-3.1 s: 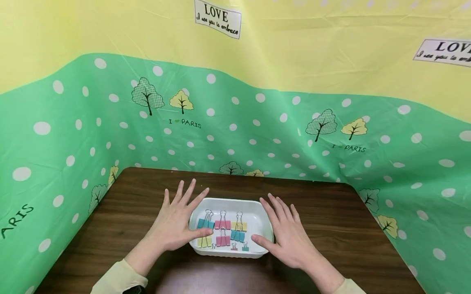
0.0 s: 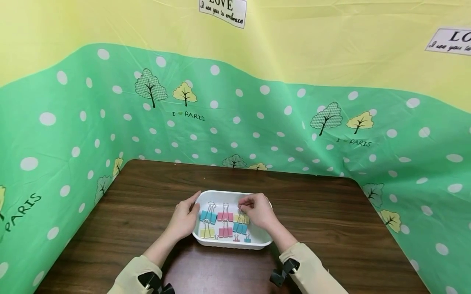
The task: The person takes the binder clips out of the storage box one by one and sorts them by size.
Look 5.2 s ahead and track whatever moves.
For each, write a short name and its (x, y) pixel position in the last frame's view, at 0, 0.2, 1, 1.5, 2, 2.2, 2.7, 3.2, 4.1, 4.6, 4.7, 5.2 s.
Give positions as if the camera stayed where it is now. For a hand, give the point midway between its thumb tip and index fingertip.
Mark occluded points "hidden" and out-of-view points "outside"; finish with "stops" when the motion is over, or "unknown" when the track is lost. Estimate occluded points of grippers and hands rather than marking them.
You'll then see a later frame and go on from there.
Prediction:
large yellow binder clip: (241, 218) (241, 217) (246, 211) (246, 209) (257, 202) (266, 200) (283, 202) (286, 211) (283, 221) stops
right hand: (247, 208) (248, 207) (252, 201) (253, 200) (265, 191) (274, 189) (292, 191) (295, 200) (290, 211) (290, 211) (290, 210) (288, 200)

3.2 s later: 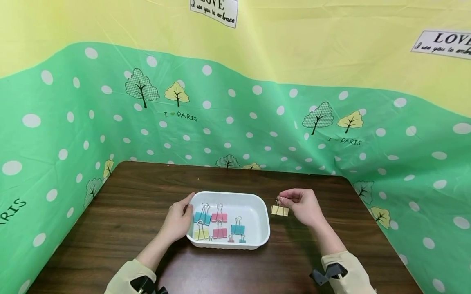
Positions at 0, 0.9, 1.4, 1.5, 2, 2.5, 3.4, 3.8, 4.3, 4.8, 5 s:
large yellow binder clip: (280, 210) (277, 220) stops
right hand: (288, 199) (283, 210) (284, 210) (283, 209) (281, 199) (262, 194) (230, 199) (226, 204) (225, 207) (227, 204) (228, 201)

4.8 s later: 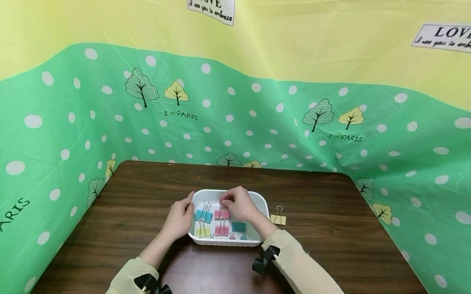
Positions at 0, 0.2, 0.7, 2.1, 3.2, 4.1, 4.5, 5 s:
large pink binder clip: (222, 214) (223, 211) (227, 205) (277, 195) (302, 213) (302, 222) stops
right hand: (228, 202) (229, 199) (233, 194) (288, 183) (312, 202) (311, 212) (311, 212) (309, 203)

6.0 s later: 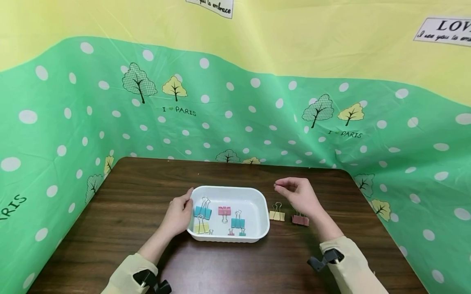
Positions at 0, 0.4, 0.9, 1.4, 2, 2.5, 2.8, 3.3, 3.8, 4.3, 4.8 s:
large blue binder clip: (202, 212) (202, 212) (202, 212) (202, 212) (202, 212) (202, 212) (203, 212) (204, 210) (214, 203) (228, 197) (250, 194)
right hand: (283, 187) (266, 187) (247, 187) (231, 191) (217, 195) (211, 198) (209, 199) (211, 197) (221, 190) (237, 183) (259, 180)

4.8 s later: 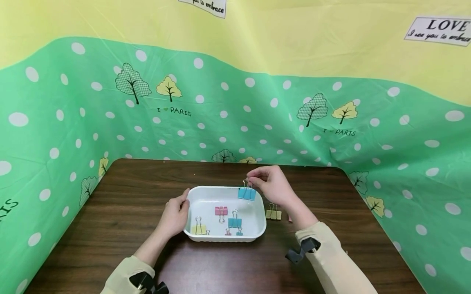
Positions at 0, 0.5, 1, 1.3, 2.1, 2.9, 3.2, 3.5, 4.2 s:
large blue binder clip: (247, 194) (270, 193) (287, 195) (298, 197) (312, 208) (317, 216) stops
right hand: (255, 179) (281, 179) (299, 181) (310, 184) (324, 194) (327, 204) (329, 207) (328, 204) (298, 187)

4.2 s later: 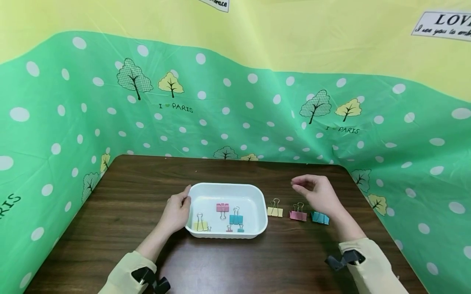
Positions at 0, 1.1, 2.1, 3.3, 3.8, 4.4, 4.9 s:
pink binder clip: (223, 207) (223, 207) (222, 207) (222, 205) (222, 208) (224, 204) (237, 204)
right hand: (300, 185) (232, 206) (227, 207) (229, 209) (225, 211) (228, 200) (242, 198)

